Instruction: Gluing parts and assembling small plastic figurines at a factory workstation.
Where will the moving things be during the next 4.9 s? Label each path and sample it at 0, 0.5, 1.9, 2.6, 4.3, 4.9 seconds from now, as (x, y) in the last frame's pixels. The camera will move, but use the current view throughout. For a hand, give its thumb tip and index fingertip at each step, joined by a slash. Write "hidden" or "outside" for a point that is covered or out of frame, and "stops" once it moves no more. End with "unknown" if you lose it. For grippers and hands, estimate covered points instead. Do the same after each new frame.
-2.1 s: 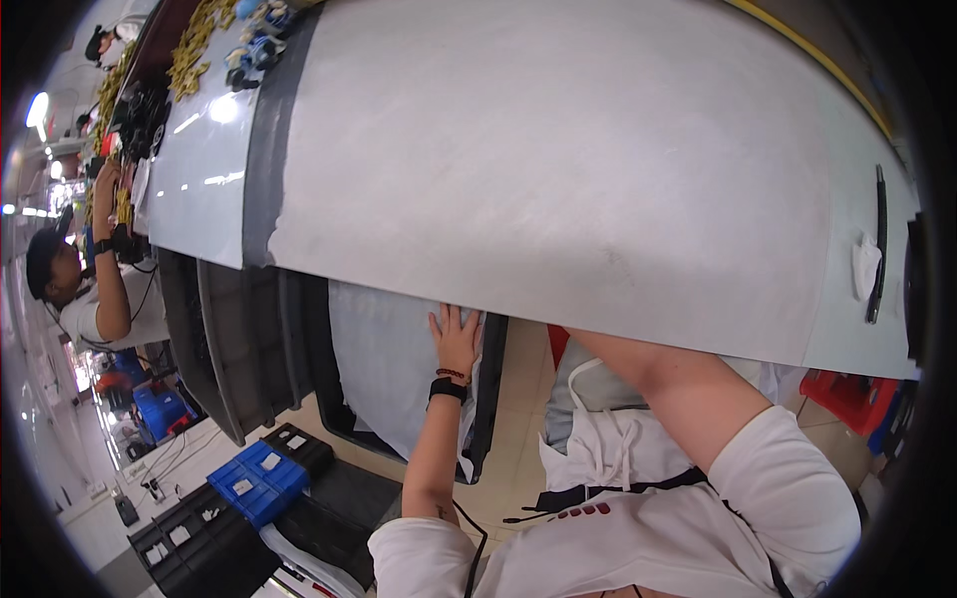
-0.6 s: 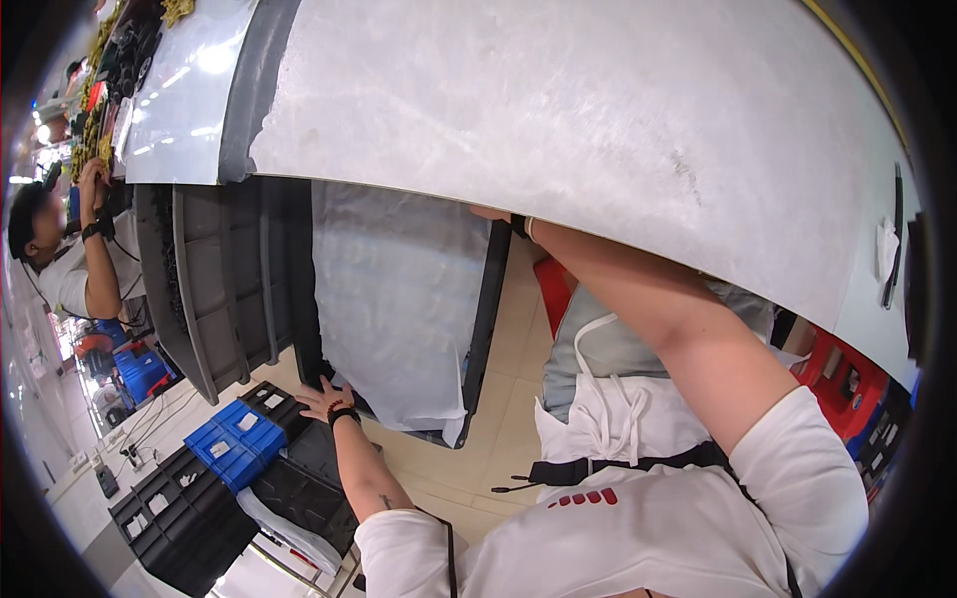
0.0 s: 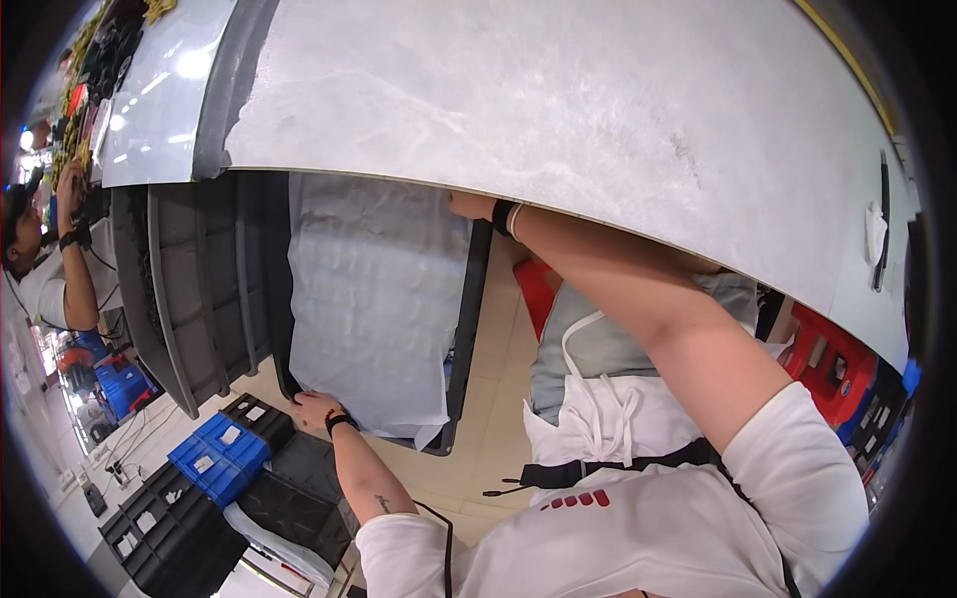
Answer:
white liner sheet: (374, 292) (376, 287) (754, 351) stops
translucent glue bottle with yellow nozzle: hidden hidden (904, 282) (904, 282) (902, 299) (902, 303)
left hand: (309, 395)/(304, 398) (425, 391)/(376, 375) (407, 209)/(238, 174) (458, 35)/outside unknown
right hand: (438, 227)/(438, 203) (437, 220)/(437, 196) (891, 361)/(883, 363) unknown

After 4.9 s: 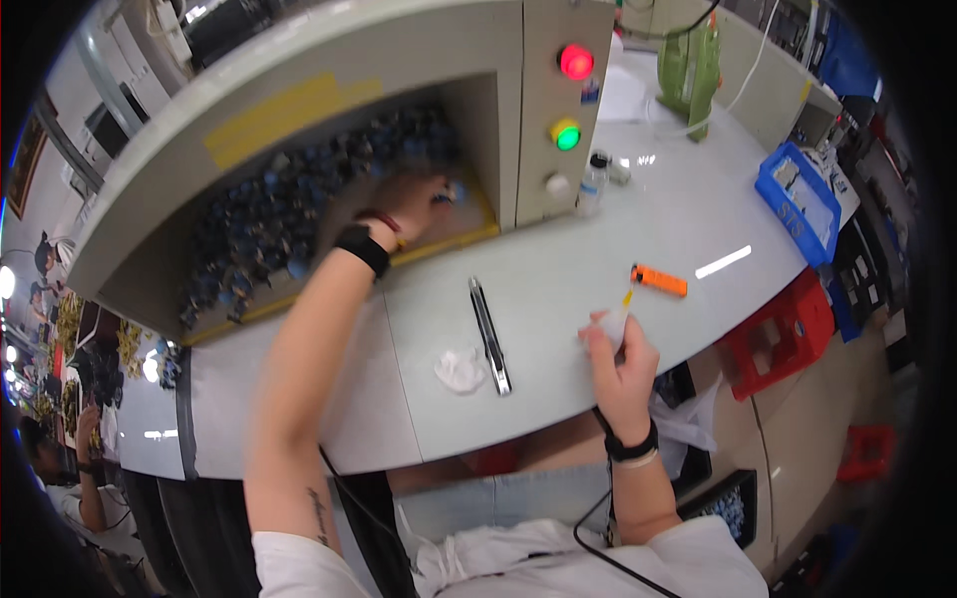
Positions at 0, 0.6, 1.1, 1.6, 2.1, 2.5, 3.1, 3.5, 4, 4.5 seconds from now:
translucent glue bottle with yellow nozzle: (612, 326) (629, 342) (543, 415) (510, 436) (503, 427) (518, 427) (525, 430) (549, 434) (553, 410) (574, 428)
blue-haired plastic figurine: (447, 191) (369, 481) (427, 456) (459, 471) (442, 466) (432, 469) (457, 491) (471, 480) (456, 470) (436, 477)
left hand: (440, 204)/(439, 186) (352, 500)/(388, 481) (421, 479)/(450, 444) (462, 496)/(458, 465) (448, 481)/(451, 452) (424, 491)/(425, 468) (486, 535)/(458, 491) (473, 503)/(454, 475) (471, 502)/(459, 442) (455, 504)/(459, 474)
right hand: (595, 332)/(598, 326) (627, 340)/(615, 327) (570, 425)/(532, 411) (532, 451)/(499, 446) (526, 437)/(495, 430) (543, 436)/(508, 429) (553, 445)/(515, 433) (586, 439)/(535, 441) (607, 419)/(553, 399) (632, 440)/(596, 425)

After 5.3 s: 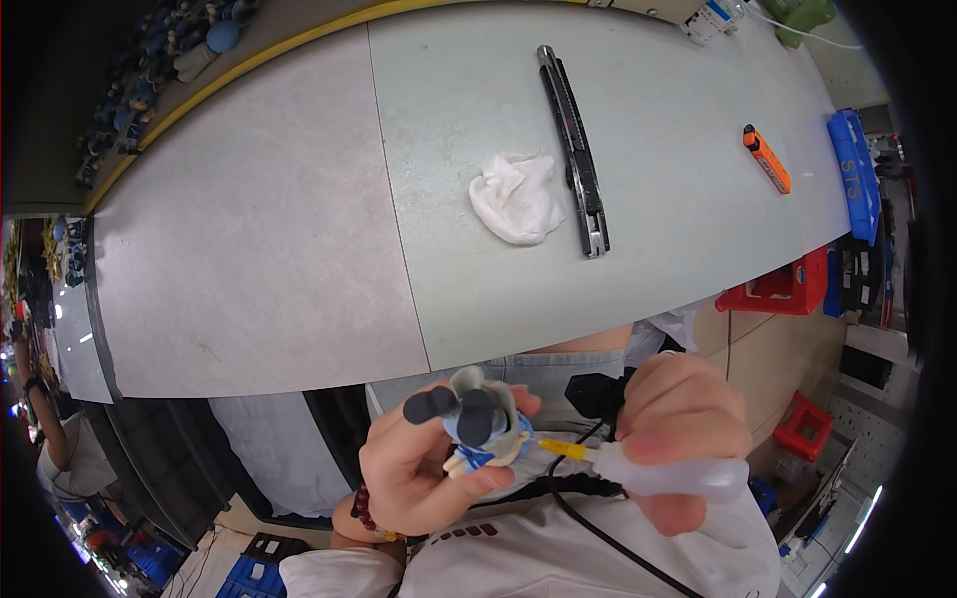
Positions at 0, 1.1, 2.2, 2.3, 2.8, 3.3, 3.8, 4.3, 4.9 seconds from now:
translucent glue bottle with yellow nozzle: (673, 475) (721, 190) stops
blue-haired plastic figurine: (481, 425) (502, 422) (542, 444) (541, 441) (545, 438) (547, 440) (548, 440) (554, 443) (552, 451)
left hand: (520, 483)/(496, 401) (482, 481)/(504, 407) (524, 504)/(525, 431) (522, 502)/(522, 430) (525, 495)/(521, 425) (528, 498)/(525, 426) (530, 499)/(527, 428) (528, 502)/(533, 434) (522, 500)/(527, 444)
right hand: (668, 533)/(635, 442) (758, 237)/(801, 225) (547, 485)/(593, 484) (540, 484)/(586, 486) (552, 474)/(608, 476) (544, 481)/(594, 486) (552, 473)/(607, 477) (543, 490)/(598, 483) (540, 500)/(579, 507)

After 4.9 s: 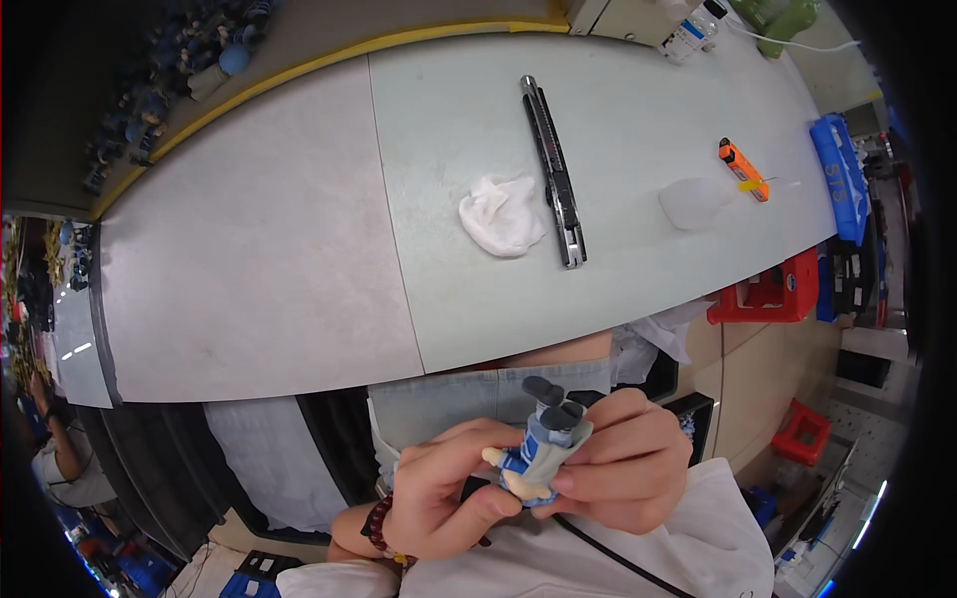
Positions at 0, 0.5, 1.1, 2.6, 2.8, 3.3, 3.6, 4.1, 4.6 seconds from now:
translucent glue bottle with yellow nozzle: (697, 202) (697, 202) (697, 202) (697, 202) (697, 202) (689, 205) (689, 202) (689, 201) (725, 223)
blue-haired plastic figurine: (541, 448) (526, 438) (519, 431) (595, 471) (531, 423) (521, 443) (495, 435) (458, 495) (520, 494)
left hand: (514, 494)/(518, 444) (504, 495)/(509, 430) (512, 489)/(502, 403) (566, 500)/(600, 444) (506, 469)/(486, 380) (505, 497)/(458, 368) (496, 479)/(451, 344) (457, 472)/(482, 433) (479, 468)/(480, 416)
right hand: (532, 497)/(569, 501) (525, 484)/(582, 480) (529, 474)/(584, 463) (718, 458)/(748, 405) (763, 285)/(788, 237) (688, 222)/(698, 206) (682, 209)/(692, 193) (682, 208)/(690, 212) (722, 228)/(717, 198)

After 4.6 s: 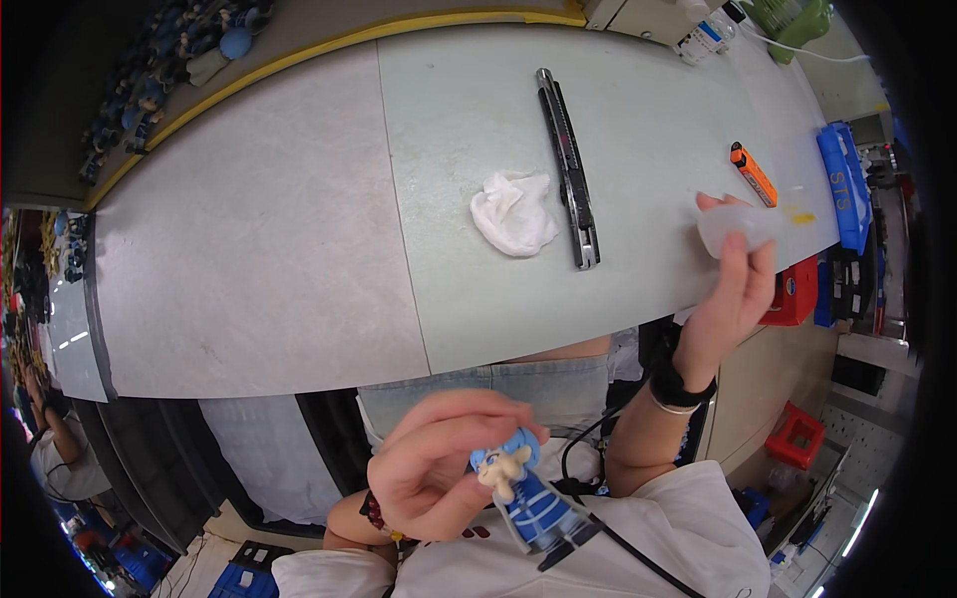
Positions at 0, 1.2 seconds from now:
translucent glue bottle with yellow nozzle: (737, 227) (697, 493)
blue-haired plastic figurine: (528, 498) (541, 523)
left hand: (485, 470)/(490, 419) (505, 487)/(522, 456)
right hand: (733, 231)/(729, 201) (687, 535)/(652, 474)

